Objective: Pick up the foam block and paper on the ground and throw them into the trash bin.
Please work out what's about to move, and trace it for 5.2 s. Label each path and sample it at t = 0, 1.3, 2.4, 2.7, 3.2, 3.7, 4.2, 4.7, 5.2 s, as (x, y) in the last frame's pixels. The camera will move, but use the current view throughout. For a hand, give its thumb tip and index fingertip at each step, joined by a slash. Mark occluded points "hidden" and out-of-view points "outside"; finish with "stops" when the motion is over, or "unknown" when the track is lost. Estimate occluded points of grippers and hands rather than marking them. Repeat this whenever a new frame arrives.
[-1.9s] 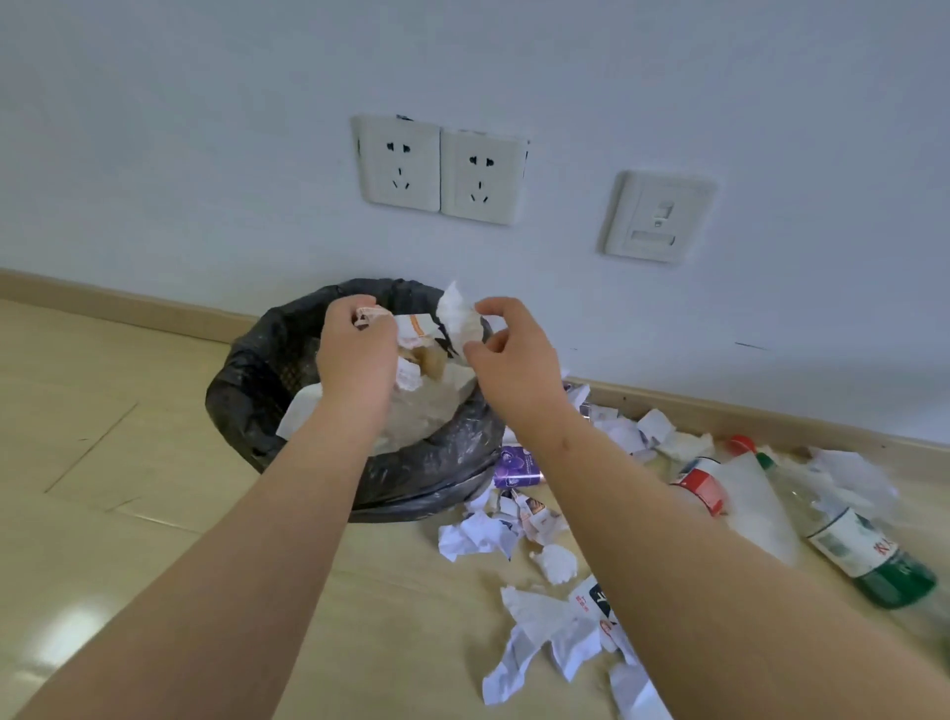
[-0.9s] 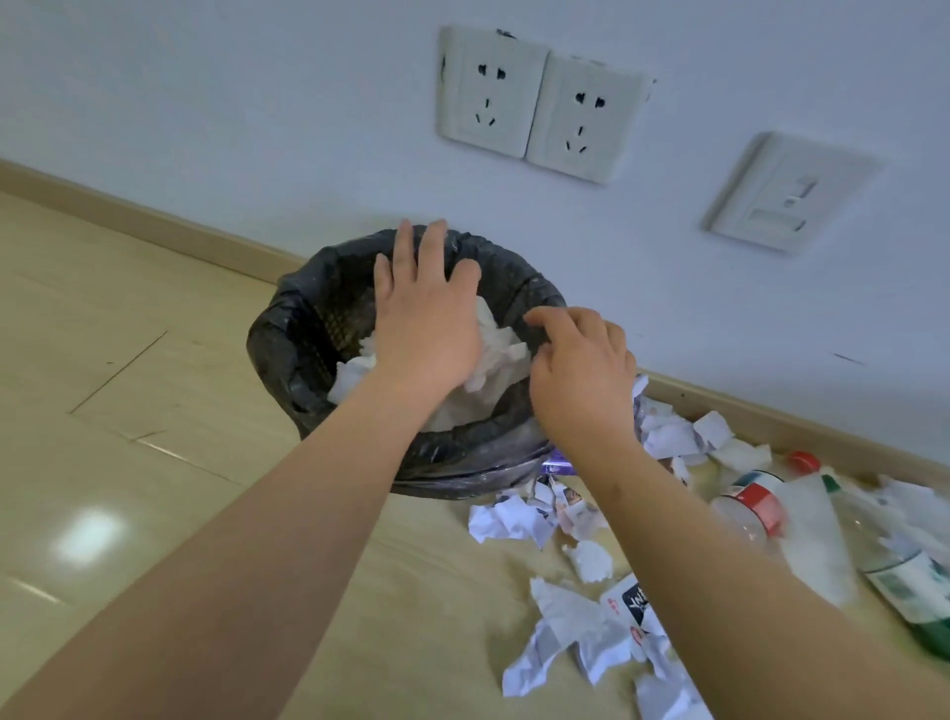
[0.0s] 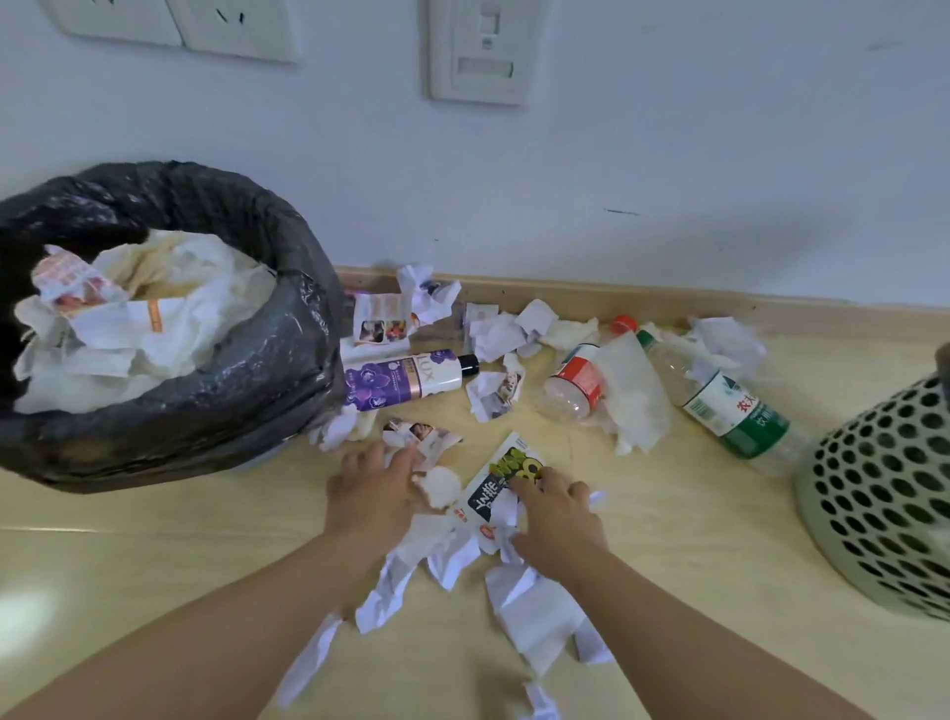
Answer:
printed paper scrap: (422, 439) (422, 439) (410, 505) (402, 517) (360, 488) (345, 532) (369, 581) (414, 427) (221, 223)
torn white tissue: (423, 536) (423, 536) (423, 536) (423, 536) (423, 536) (423, 536) (367, 613) (425, 447) (217, 189)
white paper wad: (453, 555) (453, 555) (453, 555) (453, 555) (453, 555) (423, 555) (424, 554) (440, 557) (440, 557)
long crumpled white paper: (508, 520) (562, 500) (534, 529) stops
left hand: (404, 488)/(414, 448) (387, 568)/(417, 533) (389, 516)/(390, 491) (378, 526)/(399, 487) (344, 474)/(344, 473) (354, 526)/(303, 547) (348, 585)/(344, 600) (417, 447)/(409, 422) (188, 209)/(171, 150)
right hand: (513, 526)/(510, 473) (505, 523)/(489, 515) outside/(418, 698) (495, 712)/(455, 682) (479, 552)/(472, 568) (435, 564)/(421, 559) (438, 570)/(422, 564) (429, 387)/(398, 415) (349, 256)/(317, 264)

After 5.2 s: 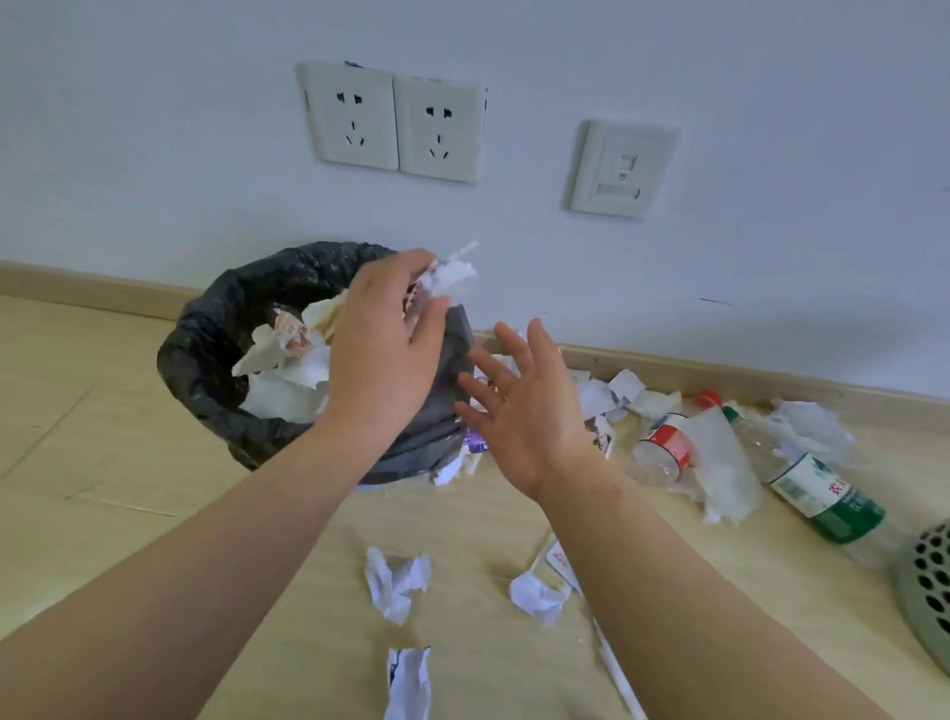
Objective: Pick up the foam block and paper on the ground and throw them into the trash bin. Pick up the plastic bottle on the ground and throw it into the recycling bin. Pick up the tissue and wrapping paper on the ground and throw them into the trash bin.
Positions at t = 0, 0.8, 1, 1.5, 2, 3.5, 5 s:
purple plastic bottle: (475, 441) (475, 441) (475, 441) (534, 434) (645, 402) hidden hidden
torn white tissue: (450, 275) (369, 356) stops
white paper with black edge: (408, 683) (408, 683) (408, 683) (408, 683) (408, 683) (408, 683) outside
left hand: (434, 287)/(427, 249) (498, 340)/(504, 315) (552, 411)/(567, 406) (509, 475)/(504, 423) (583, 448)/(599, 420) (785, 447)/(779, 431) outside
right hand: (522, 324)/(485, 327) (581, 408)/(574, 414) (618, 450)/(616, 452) (628, 488)/(633, 492) (655, 381)/(645, 380) outside outside

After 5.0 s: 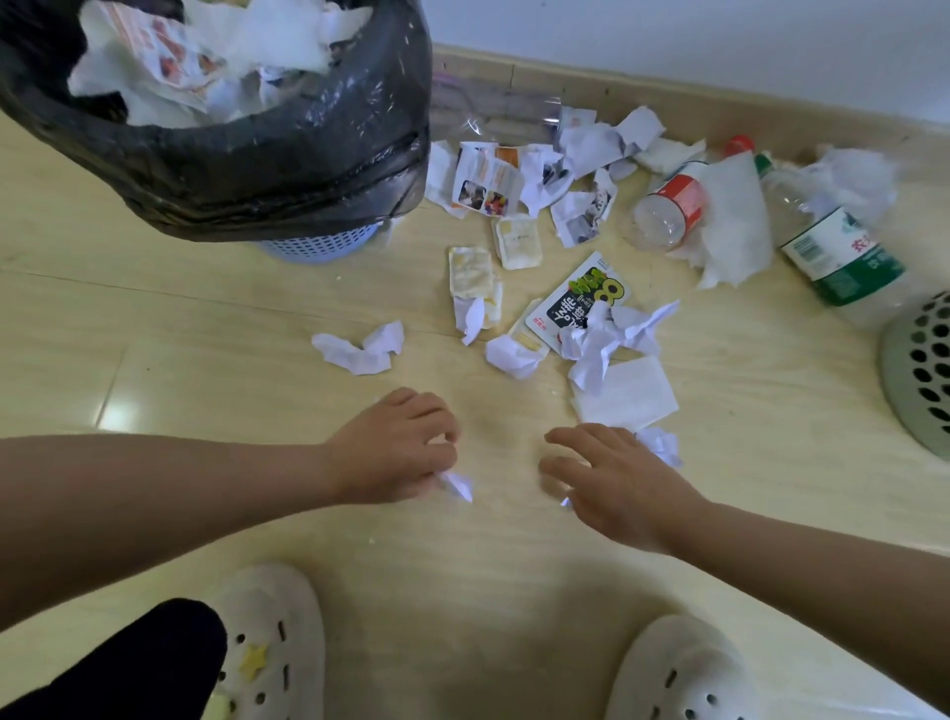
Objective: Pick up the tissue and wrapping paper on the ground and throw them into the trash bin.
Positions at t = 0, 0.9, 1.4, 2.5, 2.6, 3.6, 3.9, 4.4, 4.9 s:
white paper with black edge: (451, 480) (416, 418) (458, 404) (396, 343) (387, 370) (370, 339) (411, 251) outside outside
twisted white paper: (359, 350) (359, 350) (359, 350) (386, 307) (376, 327) (395, 345) (436, 254) outside outside
crumpled white paper scrap: (567, 500) (447, 416) (447, 416) hidden hidden hidden hidden hidden hidden
small crumpled white paper: (659, 445) (654, 456) (651, 463) hidden hidden hidden hidden hidden hidden
white paper wad: (514, 356) (514, 356) (514, 356) (501, 349) (497, 355) (505, 339) (508, 245) outside outside
left hand: (432, 461)/(432, 461) (387, 423)/(414, 413) (484, 406)/(468, 395) (374, 358)/(409, 313) (392, 373)/(408, 325) (385, 349)/(380, 354) (441, 258)/(433, 264) outside outside
right hand: (582, 508)/(552, 472) (651, 443)/(637, 437) (626, 460)/(650, 451) (502, 351)/(505, 322) (517, 368)/(511, 341) (496, 338)/(500, 342) (489, 240)/(492, 236) outside outside

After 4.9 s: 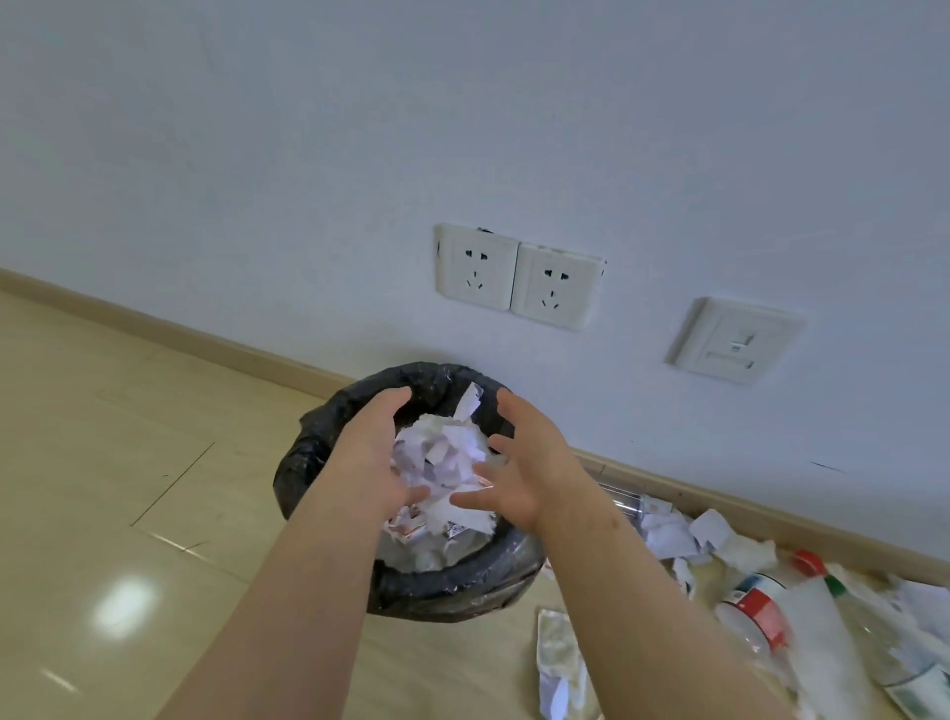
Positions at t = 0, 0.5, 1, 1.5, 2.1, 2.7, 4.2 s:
left hand: (418, 399)/(418, 428) (568, 422)/(571, 408) (583, 675)/(588, 644) (560, 691)/(577, 670) (538, 668)/(559, 656) outside (573, 653)/(569, 629)
right hand: (489, 395)/(478, 412) (634, 485)/(624, 485) outside outside outside outside outside

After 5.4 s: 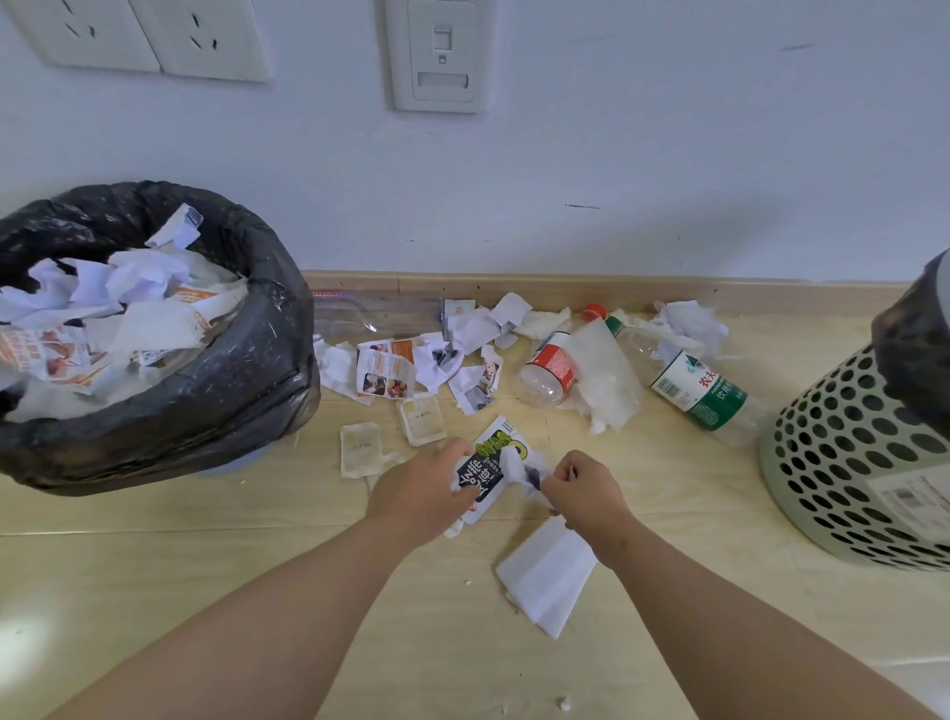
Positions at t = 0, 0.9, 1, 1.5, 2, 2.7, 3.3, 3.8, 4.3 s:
long crumpled white paper: (524, 472) (410, 391) (383, 351) (81, 201) (15, 329) stops
narrow white paper scrap: (457, 482) (399, 414) (373, 368) (113, 233) hidden hidden hidden hidden hidden
green and black snack packet: (490, 465) (490, 465) (490, 465) (490, 465) (490, 465) (490, 465) (484, 463) (482, 461) (514, 432)
pale foam block: (361, 450) (361, 450) (361, 450) (361, 450) (361, 450) (361, 450) (361, 450) (371, 471) (363, 506)
pale foam block: (440, 513) (440, 513) (440, 513) (440, 513) (440, 513) (440, 513) (440, 513) (440, 513) (471, 497)
left hand: (475, 475)/(471, 441) (393, 374)/(406, 374) (356, 312)/(372, 338) (80, 156)/(100, 179) outside (398, 350)/(420, 346) (381, 503)/(385, 448) (357, 475)/(365, 453) (368, 495)/(356, 491)
right hand: (557, 490)/(562, 485) (455, 376)/(441, 357) (415, 352)/(398, 329) (119, 150)/(82, 163) (118, 172)/(108, 206) (482, 387)/(472, 388) (469, 509)/(449, 467) (479, 506)/(474, 465) (470, 514)/(471, 468)

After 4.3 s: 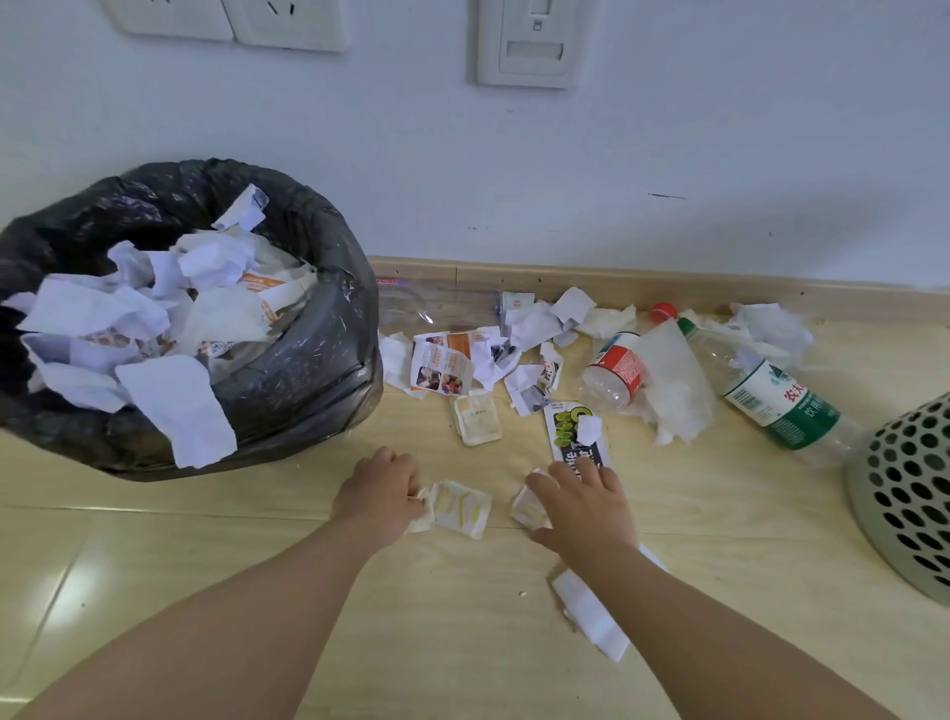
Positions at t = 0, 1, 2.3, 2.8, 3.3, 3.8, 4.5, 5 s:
green and black snack packet: (576, 438) (589, 454) stops
pale foam block: (422, 509) (402, 487) (511, 468) (433, 523) (460, 514) (385, 534) (437, 490) (213, 186)
pale foam block: (462, 509) (402, 500) (527, 526) (466, 510) (461, 538) (384, 565) (426, 550) (179, 208)
pale foam block: (530, 505) (487, 449) (589, 545) (565, 544) (542, 543) (466, 516) (495, 484) (349, 216)
pale foam block: (477, 419) (477, 419) hidden hidden hidden (444, 508) (485, 477) (327, 245)
left hand: (420, 493)/(409, 489) (403, 507)/(384, 481) (505, 504)/(508, 485) (412, 526)/(426, 497) (453, 526)/(462, 501) (387, 504)/(382, 501) (438, 457)/(429, 452) (195, 165)/(180, 142)
right hand: (525, 521)/(526, 472) (496, 451)/(495, 430) (607, 541)/(596, 529) (548, 515)/(539, 501) (554, 537)/(551, 525) (465, 517)/(459, 501) (494, 496)/(493, 486) (330, 268)/(327, 247)

